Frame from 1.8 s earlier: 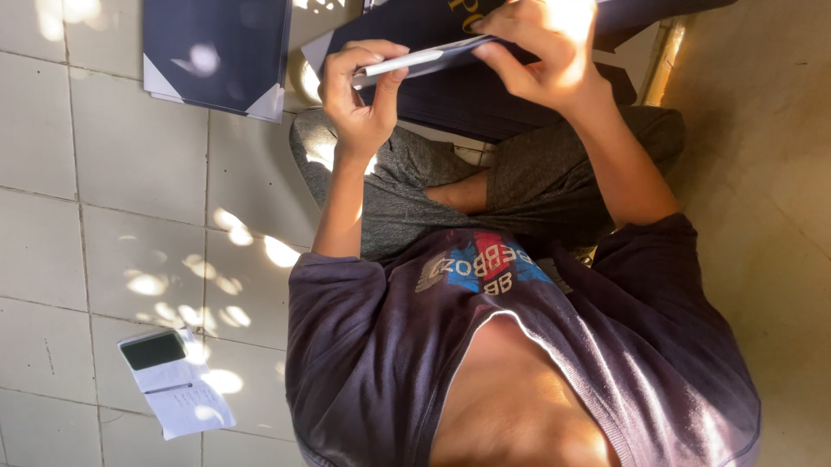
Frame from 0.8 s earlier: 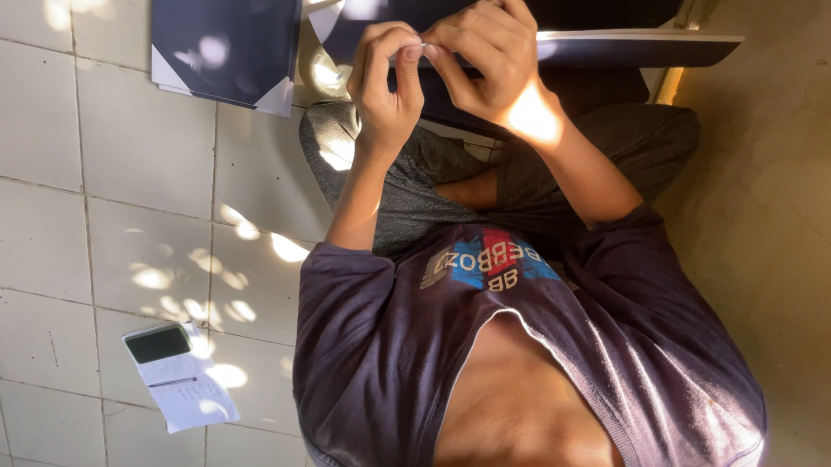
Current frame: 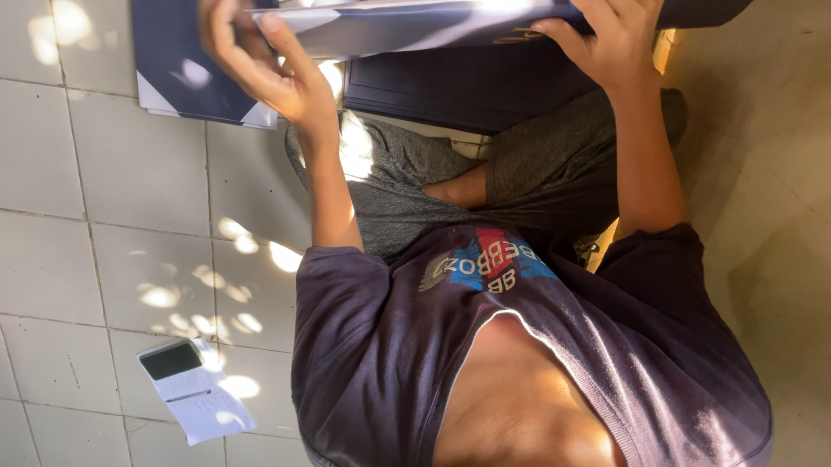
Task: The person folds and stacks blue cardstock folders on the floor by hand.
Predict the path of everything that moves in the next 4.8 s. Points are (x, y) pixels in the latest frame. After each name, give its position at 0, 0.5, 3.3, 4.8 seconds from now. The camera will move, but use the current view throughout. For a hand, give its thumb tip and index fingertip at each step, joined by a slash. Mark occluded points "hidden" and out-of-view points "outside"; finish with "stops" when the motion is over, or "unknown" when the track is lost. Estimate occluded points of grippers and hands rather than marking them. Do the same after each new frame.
blue POLO cardstock folder: (480, 26) (518, 20) (495, 52) (585, 44)
left hand: (258, 23)/(236, 1) (511, 11)/(496, 7) (493, 1)/(493, 30) (378, 17)/(404, 32)
right hand: (534, 20)/(567, 5) (527, 19)/(547, 3) (563, 1)/(552, 6) (469, 8)/(467, 15)

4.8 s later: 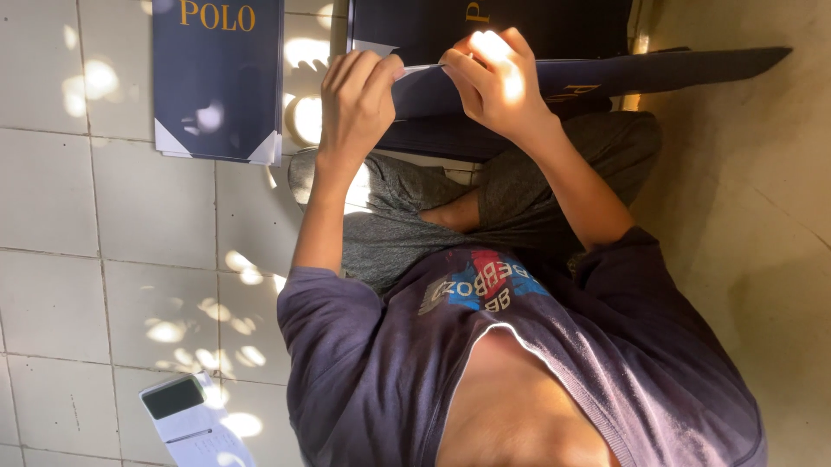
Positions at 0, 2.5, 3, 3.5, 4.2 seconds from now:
blue POLO cardstock folder: (552, 80) (447, 55) (444, 70) (449, 70) (468, 98)
left hand: (371, 66)/(395, 77) (341, 3)/outside (330, 60)/(406, 32) (344, 44)/(394, 12) (370, 62)/(358, 49)
right hand: (449, 55)/(448, 61) (566, 13)/outside (538, 19)/(486, 34) (544, 8)/outside (560, 63)/(572, 48)

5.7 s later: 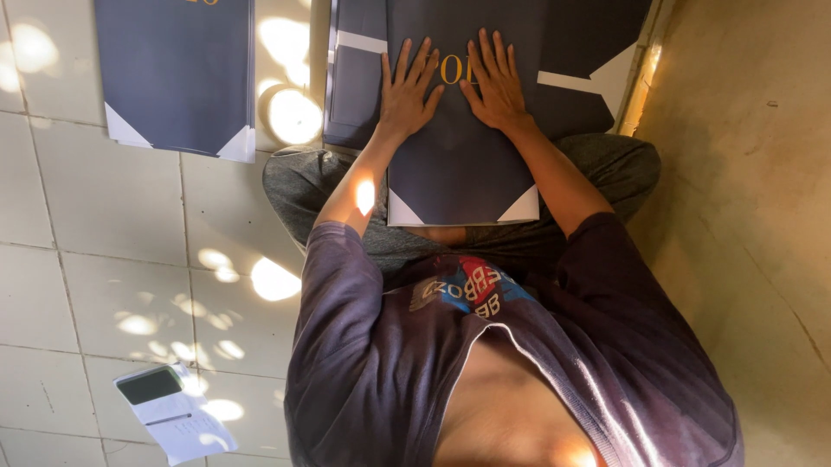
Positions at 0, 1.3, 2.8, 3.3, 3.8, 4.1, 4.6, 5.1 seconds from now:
blue POLO cardstock folder: (457, 97) (470, 115) (475, 117) (482, 102) (487, 75) (488, 82) (484, 88) (491, 77)
left hand: (444, 85)/(438, 49) (408, 82)/(410, 41) (478, 91)/(477, 52) (480, 57)/(484, 22) (492, 73)/(495, 38) (491, 75)/(494, 42) (431, 65)/(427, 39) (408, 55)/(417, 48)

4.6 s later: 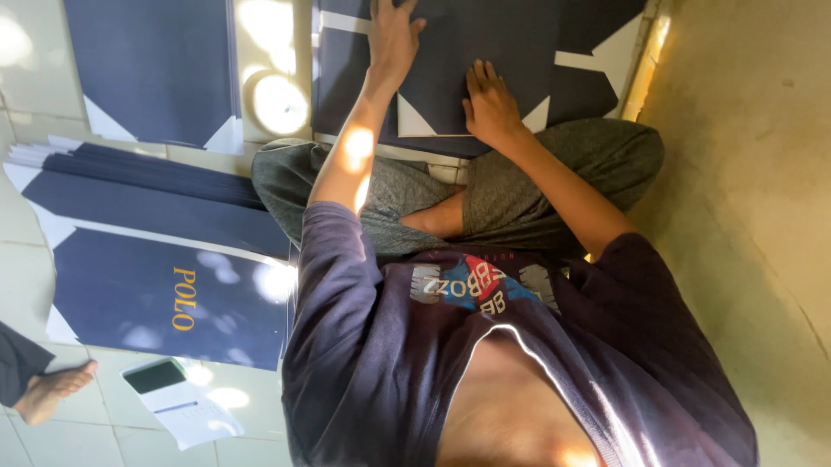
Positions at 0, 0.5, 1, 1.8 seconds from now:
left hand: (421, 18)/outside (396, 7)/outside (442, 33)/outside (437, 87)/(436, 57)
right hand: (465, 96)/(470, 64) (440, 45)/(424, 2) (435, 137)/(427, 97) (494, 116)/(508, 82)

